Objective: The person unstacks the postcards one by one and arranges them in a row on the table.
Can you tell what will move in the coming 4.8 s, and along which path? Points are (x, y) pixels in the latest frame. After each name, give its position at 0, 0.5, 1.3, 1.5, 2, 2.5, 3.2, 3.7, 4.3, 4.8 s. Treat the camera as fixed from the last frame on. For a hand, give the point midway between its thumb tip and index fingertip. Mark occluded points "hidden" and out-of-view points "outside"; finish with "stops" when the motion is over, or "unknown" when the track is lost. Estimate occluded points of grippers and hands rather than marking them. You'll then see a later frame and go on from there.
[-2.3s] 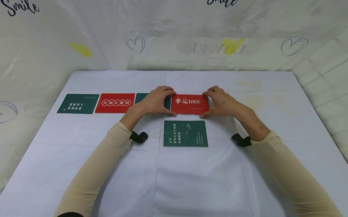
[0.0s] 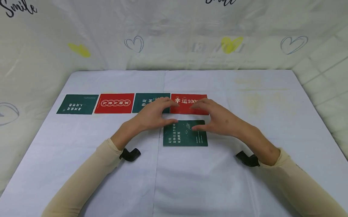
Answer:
green postcard with small white text and drawing: (185, 133) (185, 133) (185, 133) (185, 133) (184, 133) (183, 132) (185, 127) (186, 125) (187, 120) (189, 117)
left hand: (182, 115) (182, 122) (182, 128) (182, 128) (182, 129) (183, 130) (184, 128) (184, 126) (185, 123) (186, 120)
right hand: (196, 119) (193, 127) (192, 136) (193, 136) (192, 135) (192, 135) (193, 130) (194, 129) (199, 124) (202, 120)

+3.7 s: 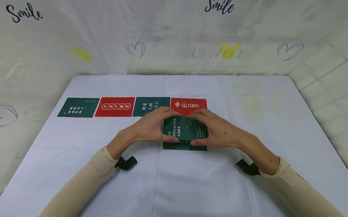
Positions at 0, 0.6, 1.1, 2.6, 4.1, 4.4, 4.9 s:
green postcard with small white text and drawing: (185, 128) (186, 123) (189, 120) (201, 109) (222, 105) (225, 106) (227, 107)
left hand: (184, 129) (184, 126) (185, 124) (190, 110) (210, 107) (212, 107) (216, 108)
right hand: (193, 132) (198, 128) (202, 123) (218, 112) (237, 108) (240, 108) (243, 109)

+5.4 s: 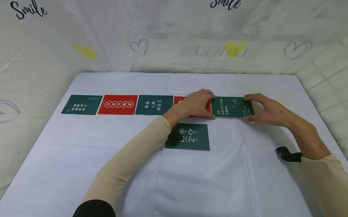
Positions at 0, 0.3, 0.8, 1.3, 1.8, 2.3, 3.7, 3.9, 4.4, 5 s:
left hand: (220, 108) (221, 107) (221, 108) (220, 107) (221, 105) (220, 105) (195, 121) (192, 125) (188, 134) (187, 138)
right hand: (248, 109) (248, 109) (248, 109) (246, 110) (247, 109) (242, 104) (213, 121) (210, 125) (202, 135) (200, 140)

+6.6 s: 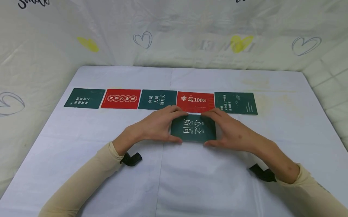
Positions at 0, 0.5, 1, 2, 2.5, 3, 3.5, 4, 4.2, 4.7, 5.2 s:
green postcard with large characters 心之所向: (193, 128) (196, 125) (201, 117) (213, 103) (223, 96) (236, 87) (245, 85) (250, 83) (252, 83) (259, 83) (264, 84)
left hand: (190, 130) (192, 126) (197, 119) (210, 106) (215, 96) (222, 88) (232, 86) (235, 86) (237, 85) (242, 87) (246, 90)
right hand: (208, 131) (211, 128) (222, 113) (238, 102) (250, 95) (263, 88) (272, 87) (277, 87) (280, 88) (286, 88) (293, 88)

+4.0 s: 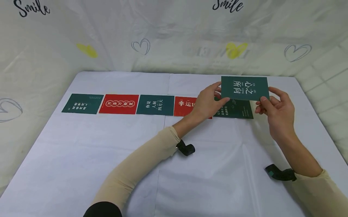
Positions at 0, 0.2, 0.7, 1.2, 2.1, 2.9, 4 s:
green postcard with large characters 心之所向: (245, 88) (247, 88) (253, 88) (259, 89) (265, 90) (274, 96) (276, 106)
left hand: (231, 90) (232, 90) (237, 92) (241, 94) (249, 98) (260, 104) (265, 112)
right hand: (270, 92) (273, 92) (279, 93) (286, 93) (295, 95) (302, 100) (302, 112)

